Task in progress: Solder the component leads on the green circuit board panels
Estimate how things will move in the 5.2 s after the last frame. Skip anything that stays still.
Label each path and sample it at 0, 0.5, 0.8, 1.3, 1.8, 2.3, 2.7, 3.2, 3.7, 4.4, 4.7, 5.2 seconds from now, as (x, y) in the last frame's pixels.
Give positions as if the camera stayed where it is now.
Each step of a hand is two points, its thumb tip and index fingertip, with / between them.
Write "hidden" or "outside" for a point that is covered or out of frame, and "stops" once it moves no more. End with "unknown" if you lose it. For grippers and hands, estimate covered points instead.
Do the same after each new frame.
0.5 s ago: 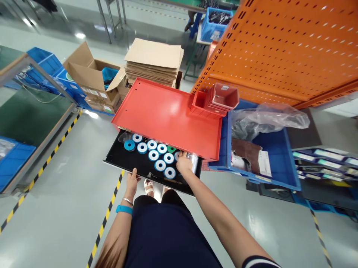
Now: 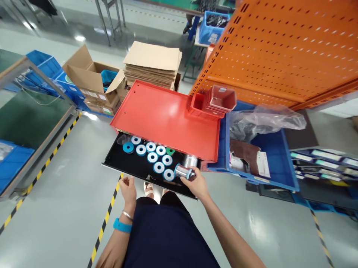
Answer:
black cabinet drawer: (152, 162) (152, 162) (152, 162) (152, 162) (152, 162) (152, 162) (156, 162) (160, 157) (163, 151) (153, 163) (148, 168) (148, 168)
blue spool of solder wire with loose end: (183, 172) (184, 179) (182, 179) (182, 179) (178, 178) (170, 181) (156, 180) (146, 182) (144, 187) (117, 198) (111, 209) (109, 205)
blue spool of solder wire: (128, 148) (128, 148) (128, 148) (128, 148) (128, 148) (128, 148) (128, 148) (128, 148) (128, 148) (128, 148) (121, 151) (122, 164)
left hand: (133, 174)/(133, 173) (180, 178)/(187, 173) (178, 178)/(183, 175) (181, 177)/(182, 172) (181, 174)/(179, 170) (168, 176)/(174, 172) (150, 172)/(160, 171) (137, 175)/(151, 174) (132, 180)/(147, 178) (108, 196)/(118, 190) (103, 205)/(112, 199) (105, 201)/(111, 196)
right hand: (183, 174)/(187, 168) (191, 183)/(192, 173) (193, 171)/(188, 168) (191, 171)/(188, 166) (205, 179)/(205, 186) (191, 237)/(191, 240) (161, 189)/(161, 185) (165, 175)/(166, 171) (168, 158)/(170, 155) (154, 172)/(158, 170) (125, 156)/(126, 150) (125, 166)/(126, 159)

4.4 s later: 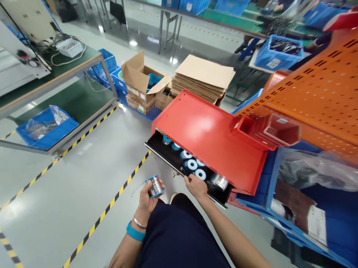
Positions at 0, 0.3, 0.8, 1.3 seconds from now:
blue spool of solder wire with loose end: (155, 186) (147, 193) (145, 189) (168, 178)
blue spool of solder wire: (167, 140) (160, 147) (164, 158) (197, 170)
left hand: (151, 181)/(158, 180) (145, 187)/(150, 185) (145, 184)/(149, 182) (165, 180)/(170, 168)
right hand: (185, 177)/(188, 176) (160, 152)/(162, 146) (163, 160)/(164, 155) (194, 178)/(195, 166)

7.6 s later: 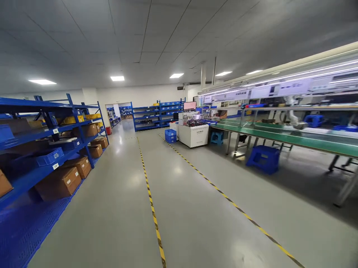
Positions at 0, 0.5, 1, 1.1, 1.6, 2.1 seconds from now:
blue spool of solder wire with loose end: hidden hidden (149, 148) (150, 143) (156, 129) (153, 124)

